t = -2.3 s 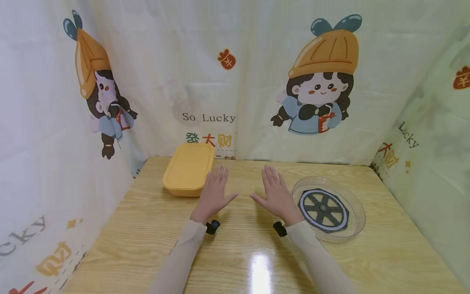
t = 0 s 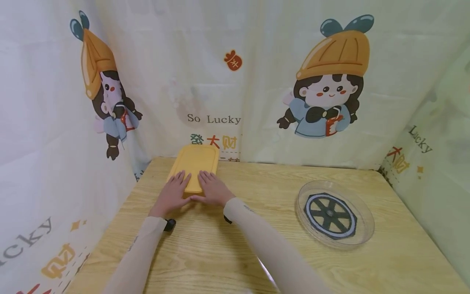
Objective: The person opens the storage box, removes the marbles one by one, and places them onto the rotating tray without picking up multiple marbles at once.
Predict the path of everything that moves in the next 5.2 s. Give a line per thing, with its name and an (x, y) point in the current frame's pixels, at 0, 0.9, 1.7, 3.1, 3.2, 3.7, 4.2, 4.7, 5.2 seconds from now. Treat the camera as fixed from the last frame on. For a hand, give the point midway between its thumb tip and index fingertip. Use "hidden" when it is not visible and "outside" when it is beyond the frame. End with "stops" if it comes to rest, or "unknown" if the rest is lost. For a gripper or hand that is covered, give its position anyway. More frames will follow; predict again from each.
yellow storage box base: (194, 183) (205, 189) (223, 197) (252, 206) (253, 206) (257, 207) stops
yellow box lid: (195, 168) (205, 174) (224, 182) (252, 196) (253, 196) (256, 197) stops
left hand: (191, 187) (202, 196) (204, 188) (235, 203) (235, 203) (238, 204) (241, 204) (260, 224) (258, 228)
right hand: (192, 187) (206, 196) (229, 203) (270, 202) (271, 203) (278, 207) (279, 220) stops

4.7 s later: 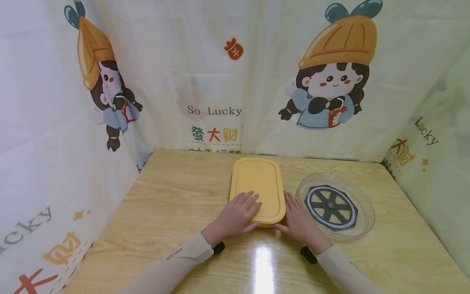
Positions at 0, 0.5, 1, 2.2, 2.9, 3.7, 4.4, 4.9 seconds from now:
yellow box lid: (257, 189) (257, 189) (258, 189) (259, 183) (260, 164) (237, 149) (217, 146) (202, 152)
left hand: (261, 217) (259, 221) (258, 221) (262, 208) (255, 173) (226, 151) (192, 145) (172, 159)

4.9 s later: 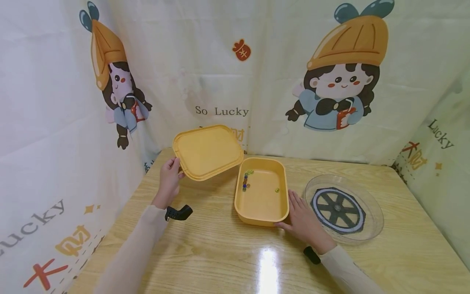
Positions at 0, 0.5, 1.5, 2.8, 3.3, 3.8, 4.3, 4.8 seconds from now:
yellow box lid: (209, 152) (204, 160) (196, 166) (198, 173) stops
left hand: (179, 158) (176, 173) (185, 185) (176, 198) (188, 185) (226, 171) (240, 185) (237, 187)

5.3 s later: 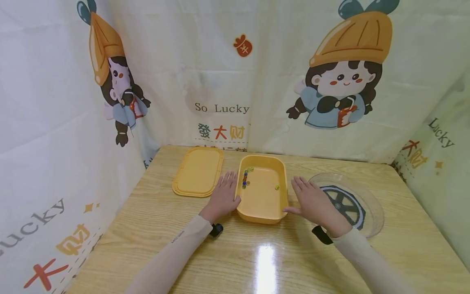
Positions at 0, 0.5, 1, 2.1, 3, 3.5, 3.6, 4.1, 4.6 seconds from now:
brownish glass marble: (248, 183) (248, 183) (248, 183) (247, 183) (258, 168) (302, 167) (310, 167) (326, 178) (329, 188)
right hand: (289, 196) (262, 171) (248, 174) (247, 185) (259, 170) (302, 168) (310, 169) (327, 180) (330, 188)

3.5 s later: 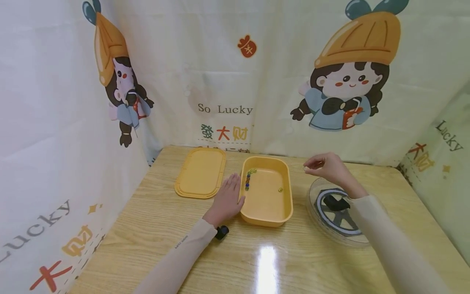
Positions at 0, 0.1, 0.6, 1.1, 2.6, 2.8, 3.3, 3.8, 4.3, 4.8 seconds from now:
brownish glass marble: (306, 169) (314, 170) (330, 181) (333, 190) hidden hidden hidden hidden hidden hidden
right hand: (307, 170) (314, 171) (331, 183) (334, 191) (340, 180) (333, 169) (282, 164) (250, 174) (246, 186) (247, 188)

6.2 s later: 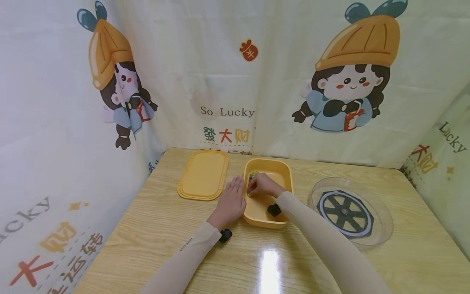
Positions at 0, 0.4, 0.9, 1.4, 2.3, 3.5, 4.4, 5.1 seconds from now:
greenish glass marble: (249, 194) (251, 187) (270, 179) (296, 178) (341, 181) (353, 198) (354, 200) hidden
right hand: (248, 195) (253, 187) (269, 181) (297, 180) (343, 182) (355, 201) (357, 203) (359, 189)

